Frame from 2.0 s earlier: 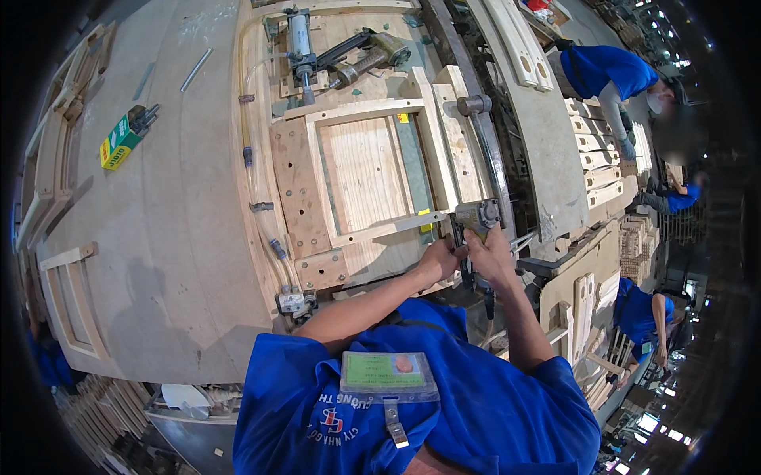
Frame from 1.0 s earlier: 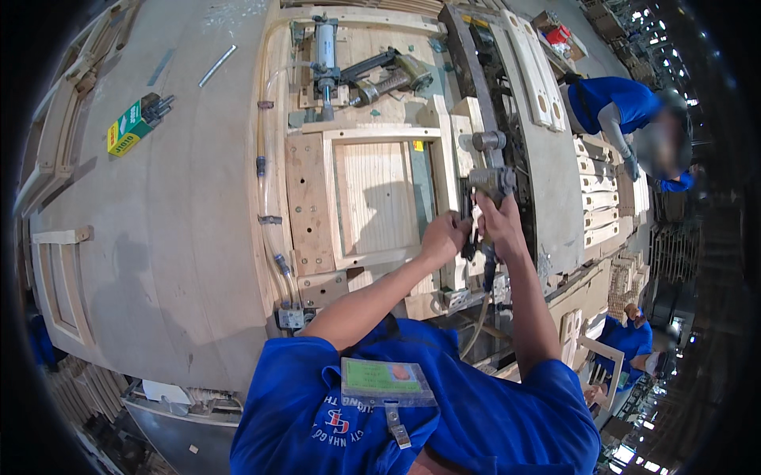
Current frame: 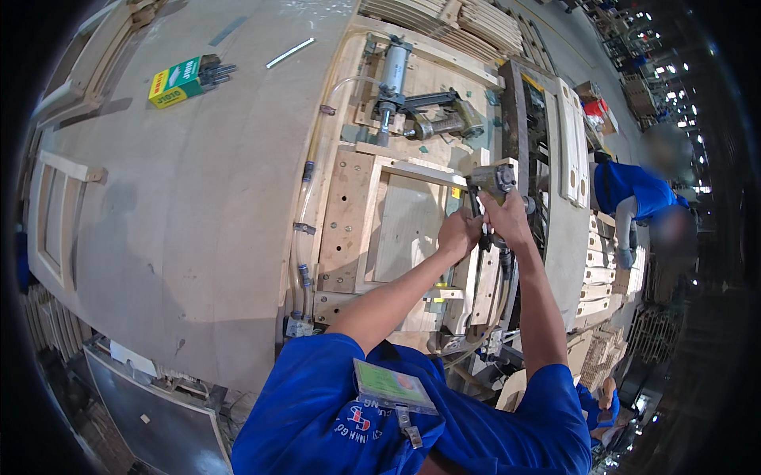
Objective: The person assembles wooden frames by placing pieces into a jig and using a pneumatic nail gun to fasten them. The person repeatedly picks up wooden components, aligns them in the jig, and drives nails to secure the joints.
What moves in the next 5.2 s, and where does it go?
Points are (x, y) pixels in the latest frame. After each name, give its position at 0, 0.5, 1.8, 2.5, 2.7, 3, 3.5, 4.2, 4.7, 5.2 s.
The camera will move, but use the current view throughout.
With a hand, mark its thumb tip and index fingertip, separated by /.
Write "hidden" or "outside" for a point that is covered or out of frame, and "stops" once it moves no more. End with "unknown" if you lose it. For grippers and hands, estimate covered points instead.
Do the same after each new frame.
grey pneumatic nail gun with air hose: (490, 199) (408, 162) (391, 277) (387, 275) (402, 277) (521, 304) (567, 299) (562, 294) stops
light wooden frame: (416, 230) (416, 230) (416, 230) (416, 230) (416, 230) (416, 230) (416, 230) (416, 226) (452, 236) (210, 263)
left hand: (478, 215)/(469, 220) (422, 182)/(421, 180) (419, 287)/(425, 285) (416, 286)/(424, 285) (419, 297)/(422, 301) (334, 312)/(336, 302) (396, 318)/(390, 306) (415, 290)/(411, 274) (462, 302)/(460, 279) (286, 313)/(263, 294)
right hand: (478, 194)/(482, 189) (410, 178)/(409, 146) (394, 297)/(384, 268) (395, 292)/(383, 265) (408, 297)/(401, 266) (513, 309)/(518, 286) (560, 292)/(574, 274) (487, 354)/(483, 349) (518, 336)/(513, 332) (484, 318)/(480, 315)

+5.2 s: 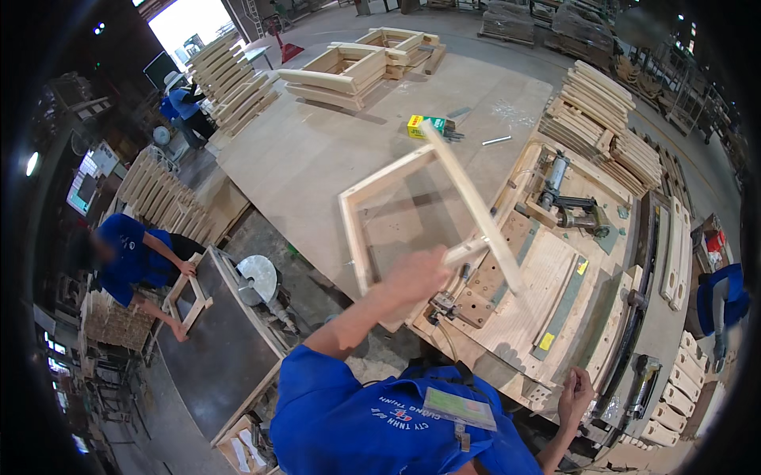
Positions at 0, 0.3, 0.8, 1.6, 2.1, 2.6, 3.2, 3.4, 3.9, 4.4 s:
light wooden frame: (422, 220) (315, 185) (302, 149) stops
light wooden frame: outside outside outside outside outside (585, 310) (558, 285) (560, 284) (568, 282) (571, 282)
left hand: (449, 274)/(438, 260) (343, 200)/(333, 189) (472, 239)/(473, 230) (560, 400)/(562, 397) (569, 432)/(575, 425) (544, 359)/(555, 344) (524, 331)/(521, 321) (522, 332)/(520, 321) (509, 328)/(516, 315) (537, 318)/(538, 312)
right hand: (573, 372)/(570, 371) (559, 373)/(558, 370) (500, 421)/(508, 415) outside unknown

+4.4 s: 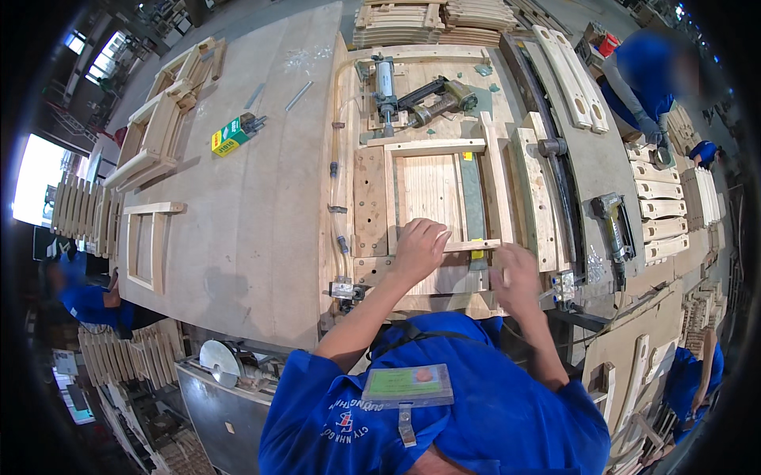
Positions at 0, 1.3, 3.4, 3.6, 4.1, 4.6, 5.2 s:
grey pneumatic nail gun with air hose: (614, 226) (614, 226) (614, 226) (614, 226) (614, 226) (614, 224) (578, 252)
metal hammer with long dark handle: (561, 180) (536, 184) (460, 107) (412, 135) (541, 173) (536, 168) (536, 168)
left hand: (447, 237)/(445, 230) (453, 223)/(446, 224) (459, 229)/(450, 230) (456, 229)/(447, 230) (485, 235)/(471, 244) (482, 234)/(464, 244) (511, 278)/(505, 282)
right hand: (498, 272)/(504, 248) (540, 202)/(535, 207) (455, 139)/(459, 153) (436, 169)/(444, 185) (542, 191)/(548, 196) (604, 229)/(620, 211) (573, 244)/(575, 250)

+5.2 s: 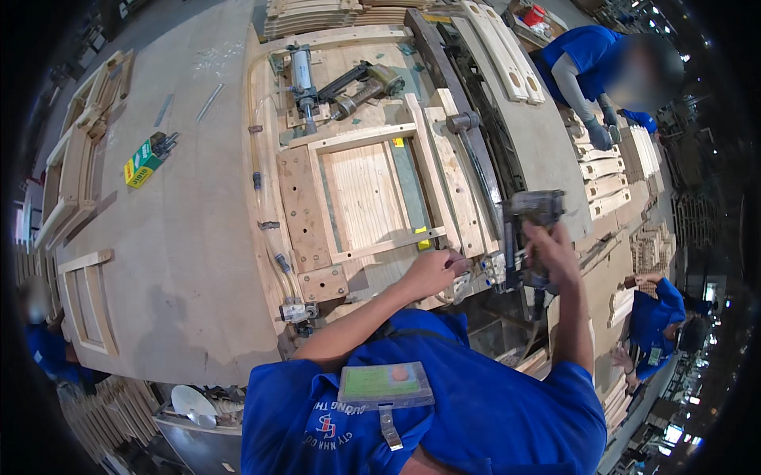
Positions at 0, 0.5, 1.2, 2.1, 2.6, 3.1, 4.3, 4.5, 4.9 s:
grey pneumatic nail gun with air hose: (533, 232) (471, 251) (468, 180) (448, 135) (350, 135) (343, 133) (367, 234) (368, 237) (458, 217)
left hand: (465, 263)/(457, 267) (468, 264)/(460, 274) (460, 200)/(452, 214) (444, 156)/(439, 167) (372, 150)/(376, 148) (369, 149)/(370, 142) (399, 237)/(405, 234) (401, 241)/(405, 236) (355, 271)/(352, 259)
right hand: (526, 223)/(527, 228) (464, 247)/(471, 232) (458, 173)/(464, 171) (434, 128)/(442, 125) (352, 148)/(348, 122) (344, 147)/(337, 114) (365, 251)/(352, 234) (367, 255)/(354, 237) (449, 231)/(445, 212)

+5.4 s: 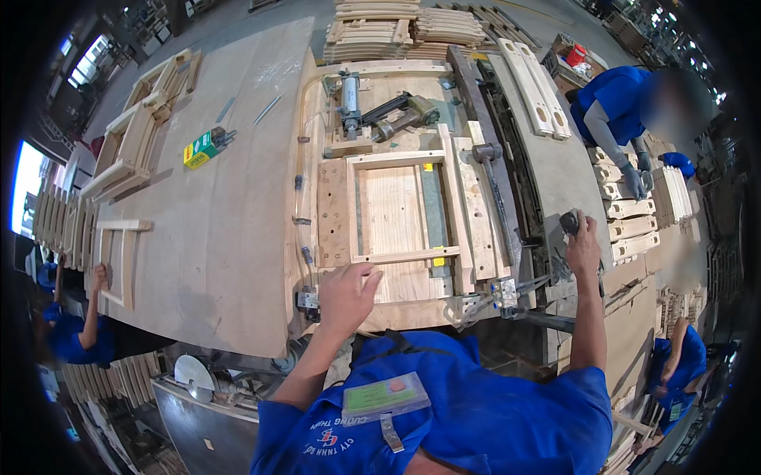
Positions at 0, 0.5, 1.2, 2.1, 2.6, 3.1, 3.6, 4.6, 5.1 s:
light wooden frame: (403, 207) (402, 208) (404, 206) (230, 247) (127, 270) (120, 263) stops
light wooden frame: hidden (574, 418) (574, 418) (574, 418) (574, 418) (574, 418) (574, 418) (601, 331) (437, 223)
left hand: (381, 274)/(373, 266) (418, 262)/(411, 250) (421, 264)/(412, 253) (273, 285)/(258, 280) (136, 266)/(126, 266) (324, 244)/(322, 234) (474, 325)/(474, 319) (445, 320)/(444, 313) (448, 304)/(448, 278)
right hand: (574, 236)/(582, 209) (504, 306)/(505, 296) (509, 304)/(509, 301) (470, 272)/(472, 276) (448, 285)/(450, 286) (467, 348)/(469, 337) (581, 392)/(589, 386) (645, 353)/(651, 343) (502, 206)/(520, 206)

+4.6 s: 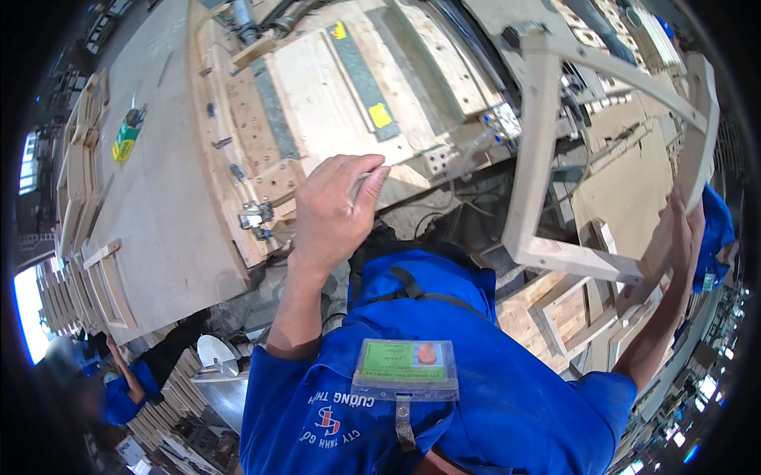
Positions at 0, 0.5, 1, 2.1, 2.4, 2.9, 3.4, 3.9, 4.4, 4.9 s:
light wooden frame: (612, 166) (349, 71) (324, 79) (320, 82) (315, 80) (322, 83) (325, 85) (325, 82) (322, 88) (319, 84)
metal hammer with long dark handle: (446, 20) (446, 20) (446, 20) (446, 20) (446, 20) (446, 20) (446, 20) (430, 23) (638, 2) outside
left hand: (381, 172)/(376, 162) (393, 158)/(379, 125) (361, 127)/(354, 119) (333, 145)/(327, 138) (301, 158)/(296, 151) (343, 107)/(340, 111) (345, 103)/(342, 109) (344, 102)/(343, 106) (345, 104)/(344, 112) (349, 103)/(350, 114)
right hand: (674, 192)/(677, 181) (430, 37)/(457, 36) (376, 45)/(406, 36) (364, 138)/(362, 119) (363, 138)/(359, 115) (514, 109)/(526, 87) (471, 77)/(479, 56) (434, 45)/(443, 39) (657, 35)/(571, 7) outside

